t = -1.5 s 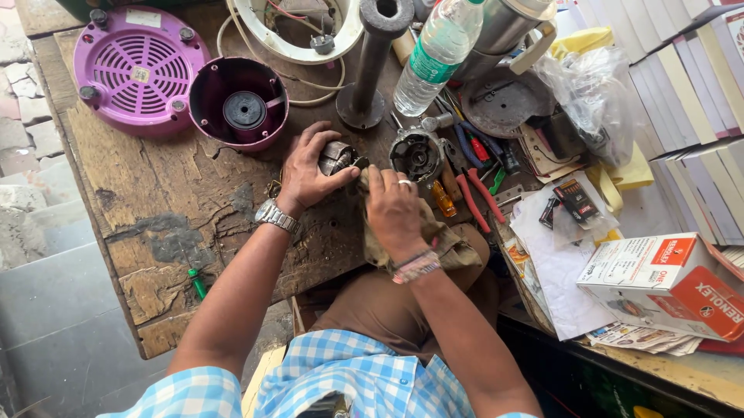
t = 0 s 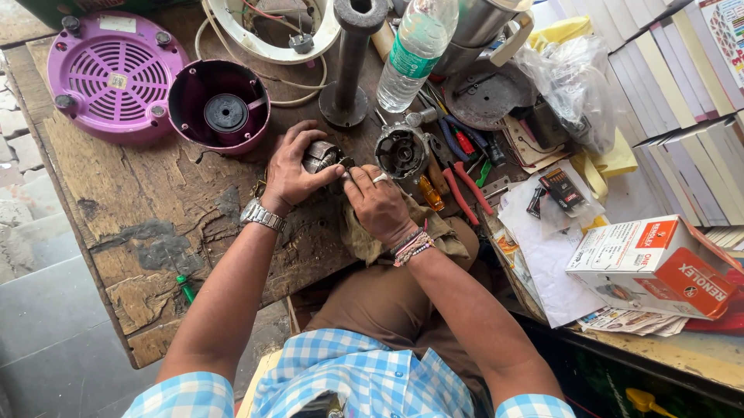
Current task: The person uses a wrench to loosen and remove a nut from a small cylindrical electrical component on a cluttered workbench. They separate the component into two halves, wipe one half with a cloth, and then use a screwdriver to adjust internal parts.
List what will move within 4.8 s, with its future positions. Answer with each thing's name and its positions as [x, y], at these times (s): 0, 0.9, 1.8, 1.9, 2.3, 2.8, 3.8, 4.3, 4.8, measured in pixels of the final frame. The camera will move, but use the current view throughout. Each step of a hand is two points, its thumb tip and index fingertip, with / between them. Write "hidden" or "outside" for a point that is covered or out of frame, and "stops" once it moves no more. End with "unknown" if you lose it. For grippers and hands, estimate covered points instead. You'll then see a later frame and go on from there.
khaki cloth rag: [378, 230] [381, 239] [366, 236] [370, 235] [463, 234] [508, 229] stops
right hand: [353, 189]/[350, 175] [366, 200]/[381, 202] [348, 171]/[354, 191] [351, 169]/[362, 182] [557, 200]/[516, 189] [629, 174]/[619, 164] [353, 192]/[355, 182] [353, 195]/[355, 186] [473, 143]/[483, 126]

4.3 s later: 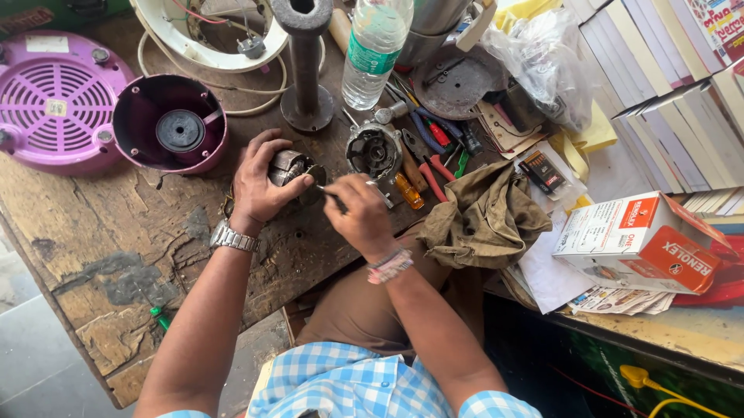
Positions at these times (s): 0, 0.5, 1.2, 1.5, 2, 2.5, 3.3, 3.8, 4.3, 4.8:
small cylindrical motor with shaft: [292, 171] [289, 171] [290, 176] [289, 175] [286, 175] [289, 178] [287, 181] [282, 181] [279, 185] [274, 195]
round grey metal dish: [458, 79] [457, 83] [500, 140] [498, 134] stops
clear plastic bag of parts: [544, 66] [544, 66] [544, 66] [544, 66] [546, 60] [564, 98] [572, 98] stops
steel mixer jar with lid and handle: [435, 21] [435, 21] [435, 21] [435, 21] [435, 21] [435, 21] outside outside stops
left hand: [310, 179]/[288, 146] [305, 177]/[284, 144] [306, 183]/[283, 149] [304, 182]/[283, 148] [299, 180]/[280, 146] [302, 184]/[283, 150] [299, 189]/[279, 154] [295, 188]/[276, 151] [289, 190]/[270, 152] [287, 203]/[266, 163]
right hand: [328, 198]/[328, 190] [447, 130]/[455, 111] [497, 176]/[507, 167] [517, 123]/[529, 118] [530, 112]/[539, 87] [574, 157]/[577, 147] [433, 52]/[444, 41] [448, 75]/[465, 45] [445, 72]/[445, 53] [418, 50]/[418, 38]

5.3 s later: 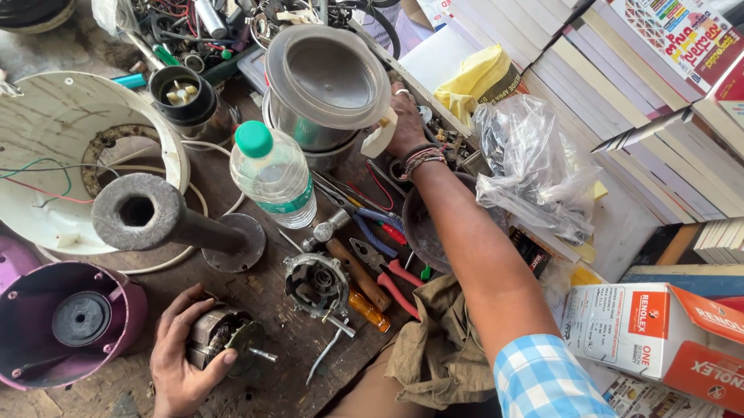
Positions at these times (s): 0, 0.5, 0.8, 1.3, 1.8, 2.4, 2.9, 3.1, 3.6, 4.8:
small cylindrical motor with shaft: [223, 340] [227, 332] [233, 319] [227, 294] [242, 279] stops
small dark piece of sandpaper: hidden hidden hidden [399, 204] [298, 297] [285, 303] [290, 304] [280, 301] [278, 302] [291, 284]
left hand: [236, 348]/[209, 302] [239, 342]/[213, 298] [247, 328]/[220, 287] [248, 299]/[220, 266] [260, 284]/[231, 252] [265, 288]/[236, 254] stops
right hand: [375, 118]/[372, 109] [371, 118]/[371, 101] [384, 99]/[384, 91] [381, 207]/[405, 182] [287, 296]/[281, 286] [285, 305]/[283, 294] [285, 306]/[283, 301] [282, 307]/[280, 305] [280, 305]/[283, 301] [284, 291]/[295, 292]

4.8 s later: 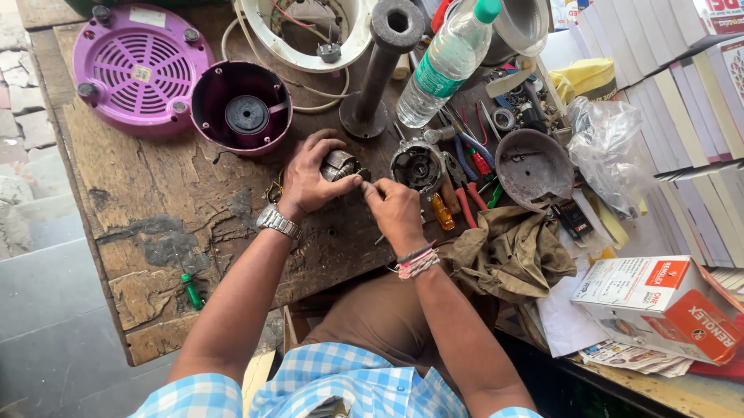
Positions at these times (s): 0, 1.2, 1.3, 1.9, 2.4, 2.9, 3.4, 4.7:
right hand: [366, 192]/[372, 197] [370, 199]/[367, 189] [372, 200]/[372, 191] [369, 194]/[369, 190] [367, 198]/[366, 191] [367, 197]/[364, 188] [365, 197]/[364, 189] [361, 186]/[365, 182]

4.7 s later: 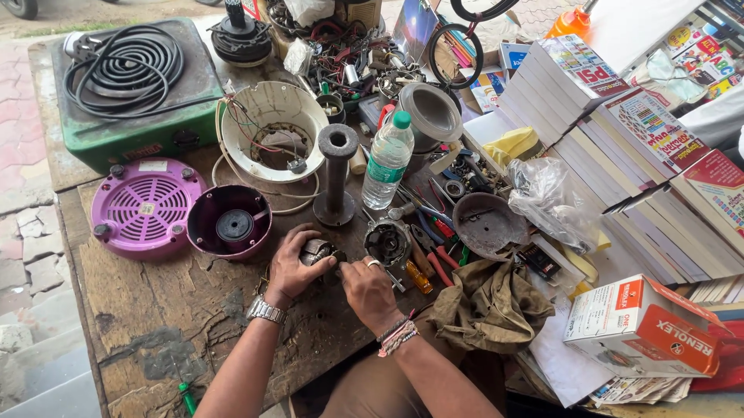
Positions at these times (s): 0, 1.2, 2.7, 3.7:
small dark piece of sandpaper: [342, 267] [353, 280] [352, 302] [339, 310]
left hand: [333, 261]/[317, 235] [335, 267]/[319, 240] [340, 261]/[313, 232] [335, 255]/[319, 215]
right hand: [341, 271]/[345, 267] [353, 284]/[364, 285] [345, 306]/[348, 298] [335, 317]/[337, 308]

